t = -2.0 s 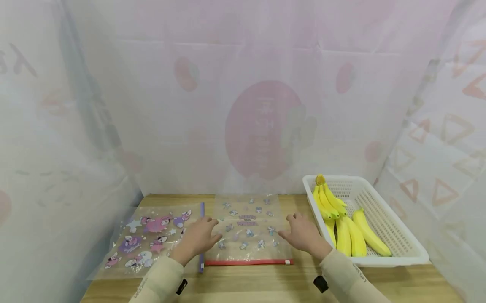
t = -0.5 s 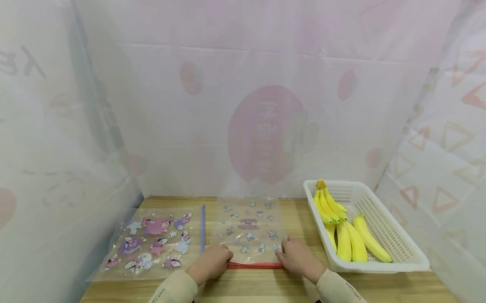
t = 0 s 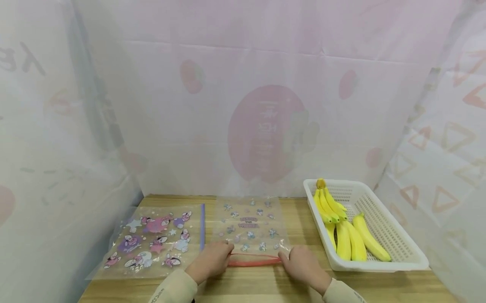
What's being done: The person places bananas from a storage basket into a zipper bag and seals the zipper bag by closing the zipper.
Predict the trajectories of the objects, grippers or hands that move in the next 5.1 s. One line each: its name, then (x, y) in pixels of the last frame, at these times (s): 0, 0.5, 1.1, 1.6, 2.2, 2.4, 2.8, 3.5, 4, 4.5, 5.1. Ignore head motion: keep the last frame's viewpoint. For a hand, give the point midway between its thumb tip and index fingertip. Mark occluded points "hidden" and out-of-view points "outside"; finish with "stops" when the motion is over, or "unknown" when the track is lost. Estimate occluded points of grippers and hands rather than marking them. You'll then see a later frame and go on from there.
left hand: (225, 256) (228, 257) (227, 257) (236, 255) (251, 264) (254, 266) (258, 262) (263, 250) (262, 242) stops
right hand: (279, 259) (278, 249) (276, 240) (269, 239) (273, 237) (272, 233) (269, 221) (263, 217) (261, 216) (263, 214) (259, 220)

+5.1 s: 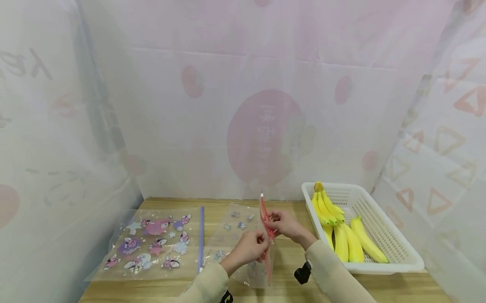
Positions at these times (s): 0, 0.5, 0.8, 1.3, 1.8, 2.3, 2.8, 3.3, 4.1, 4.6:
clear zipper bag with red zipper: (243, 231) (246, 231) (246, 234) (250, 240) stops
left hand: (261, 243) (254, 234) (259, 229) (251, 230) (242, 223) (239, 220) (239, 214) (234, 210) (236, 214) (241, 211)
right hand: (258, 222) (266, 217) (267, 214) (265, 217) (270, 212) (269, 212) (274, 210) (277, 210) (276, 214) (270, 217)

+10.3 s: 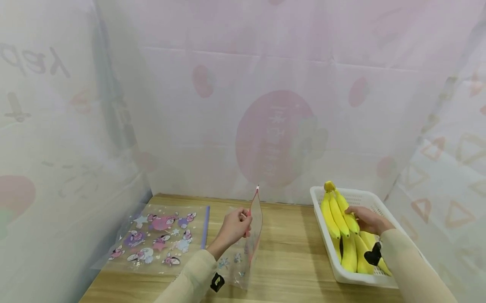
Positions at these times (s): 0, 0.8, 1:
bunch of yellow bananas: (337, 211) (336, 207) (331, 204)
right hand: (336, 212) (329, 201) (324, 199)

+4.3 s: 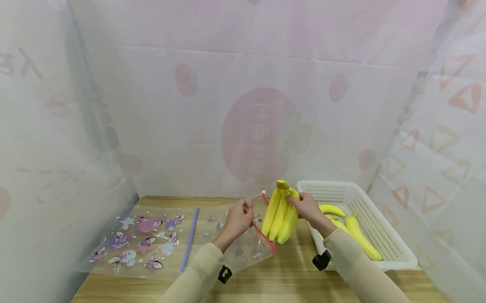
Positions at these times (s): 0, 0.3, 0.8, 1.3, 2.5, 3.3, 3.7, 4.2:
clear zipper bag with red zipper: (249, 241) (249, 241) (251, 240) (252, 237) (254, 232) stops
bunch of yellow bananas: (281, 214) (279, 212) (281, 207) (273, 218) (258, 234) (241, 241) (239, 244) (237, 244)
left hand: (246, 208) (247, 209) (250, 209) (250, 204) (253, 198) (250, 199) (247, 202) (241, 204)
right hand: (282, 199) (283, 198) (286, 194) (279, 204) (265, 217) (256, 221) (267, 213) (295, 198)

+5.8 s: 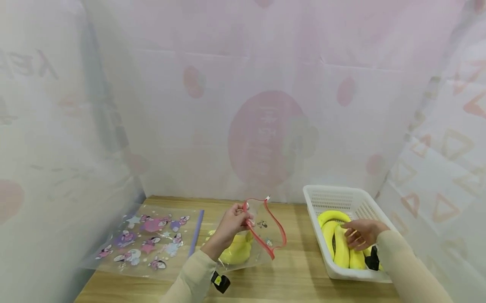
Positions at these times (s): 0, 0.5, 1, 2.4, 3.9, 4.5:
single yellow banana: (342, 248) (341, 248) (341, 249) (340, 242) (333, 226) (318, 221)
right hand: (336, 231) (335, 233) (331, 234) (330, 222) (322, 204) (309, 201)

